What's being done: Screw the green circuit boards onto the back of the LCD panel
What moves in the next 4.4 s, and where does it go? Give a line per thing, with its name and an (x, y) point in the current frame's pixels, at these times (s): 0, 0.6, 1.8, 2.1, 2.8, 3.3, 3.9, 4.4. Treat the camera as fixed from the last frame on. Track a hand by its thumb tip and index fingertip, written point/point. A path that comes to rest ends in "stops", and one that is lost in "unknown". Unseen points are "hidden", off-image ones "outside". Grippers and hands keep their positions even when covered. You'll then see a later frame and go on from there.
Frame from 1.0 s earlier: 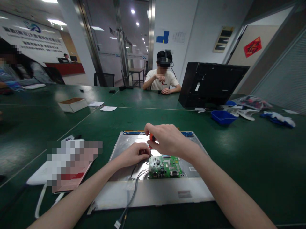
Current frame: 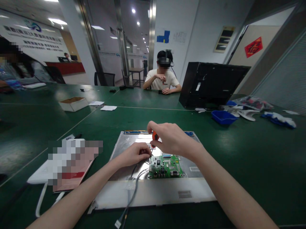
right hand: (154, 140)/(150, 134) (143, 139)/(152, 137) (151, 139)/(150, 135) (148, 139)/(152, 133) (148, 138)/(151, 133) (153, 141)/(151, 136) (150, 145)/(148, 139) (149, 139)/(152, 137)

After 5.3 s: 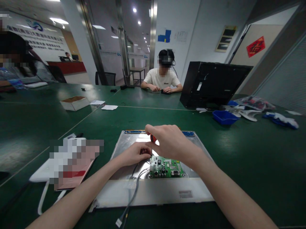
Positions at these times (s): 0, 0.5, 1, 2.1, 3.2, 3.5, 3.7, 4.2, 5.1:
right hand: (149, 142)/(150, 137) (153, 142)/(151, 137) (149, 141)/(152, 139) (149, 142)/(155, 138) (150, 139)/(152, 136) (152, 142)/(152, 137) (146, 138)/(154, 136) (147, 138)/(156, 137) (151, 138)/(152, 135)

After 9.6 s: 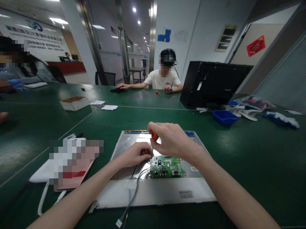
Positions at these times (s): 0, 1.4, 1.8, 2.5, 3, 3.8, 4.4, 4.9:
orange and black screwdriver: (154, 138) (154, 137) (154, 137) (155, 136) (156, 136) (157, 135) (161, 131) (161, 131)
left hand: (150, 157)/(153, 157) (152, 156)/(153, 157) (151, 156)/(153, 157) (151, 156)/(153, 157) (151, 157)/(153, 158) (151, 157)/(152, 157) (148, 148)/(153, 146) (145, 146)/(146, 149)
right hand: (154, 140)/(153, 136) (153, 138)/(152, 132) (153, 138)/(152, 133) (152, 138)/(152, 132) (152, 137)/(153, 133) (150, 137)/(155, 130) (154, 132)/(160, 126) (154, 132)/(160, 127)

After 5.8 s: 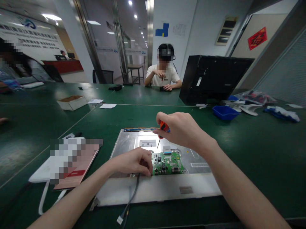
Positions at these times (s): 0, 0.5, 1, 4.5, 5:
orange and black screwdriver: (163, 130) (162, 132) (158, 147) (152, 158) (151, 158)
left hand: (153, 177)/(152, 177) (154, 177)/(154, 176) (150, 176)/(154, 175) (150, 169)/(148, 170) (150, 171)/(151, 171)
right hand: (156, 131)/(161, 124) (155, 134)/(159, 127) (152, 152)/(152, 144) (148, 162)/(151, 160) (152, 161)/(152, 161)

